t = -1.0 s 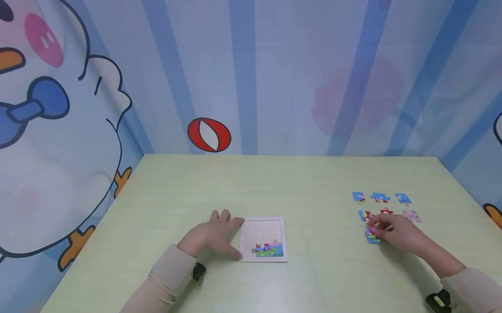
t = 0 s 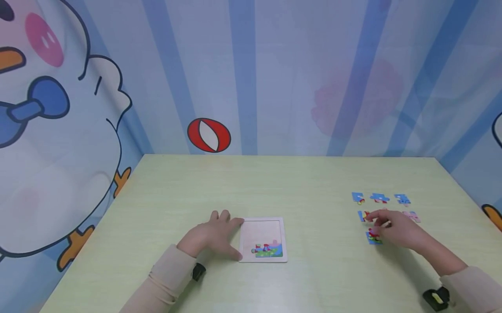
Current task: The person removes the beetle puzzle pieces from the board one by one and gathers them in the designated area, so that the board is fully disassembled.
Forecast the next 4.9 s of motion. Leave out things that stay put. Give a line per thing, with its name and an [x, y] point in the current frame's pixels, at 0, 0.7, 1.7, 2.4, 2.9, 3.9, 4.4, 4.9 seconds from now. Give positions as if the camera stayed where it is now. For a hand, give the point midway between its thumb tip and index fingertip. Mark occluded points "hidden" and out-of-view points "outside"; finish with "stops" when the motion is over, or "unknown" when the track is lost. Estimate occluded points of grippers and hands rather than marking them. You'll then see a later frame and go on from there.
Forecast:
green and multicolored edge puzzle piece: [263, 250] [263, 250] [263, 250] [263, 250] [261, 250] [261, 251] [265, 249] [296, 240]
right hand: [360, 220] [316, 214] [266, 231] [259, 241] [259, 245] [260, 240] [264, 236] [292, 229]

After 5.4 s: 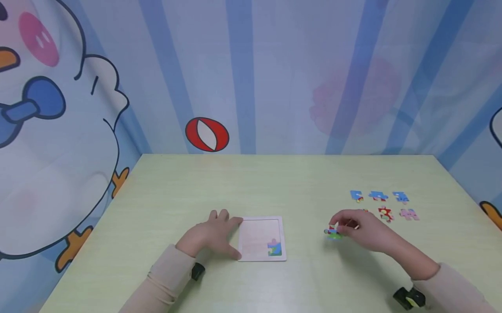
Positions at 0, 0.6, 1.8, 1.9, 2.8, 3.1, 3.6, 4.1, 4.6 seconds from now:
green and multicolored edge puzzle piece: [334, 233] [373, 226] [394, 234] stops
right hand: [326, 223] [361, 215] [381, 221] [381, 221] [364, 213] [345, 212] [308, 215] [283, 227] [271, 240]

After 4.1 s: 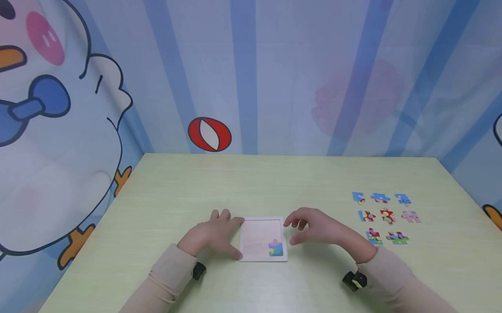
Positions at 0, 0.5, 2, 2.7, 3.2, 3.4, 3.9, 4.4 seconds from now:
pink, blue and green corner puzzle piece: [276, 249] [276, 249] [275, 249] [306, 243] [360, 242] [381, 240] [411, 237] [420, 237]
right hand: [284, 228] [272, 241] [271, 241] [300, 233] [346, 231] [366, 229] [392, 227] [401, 225]

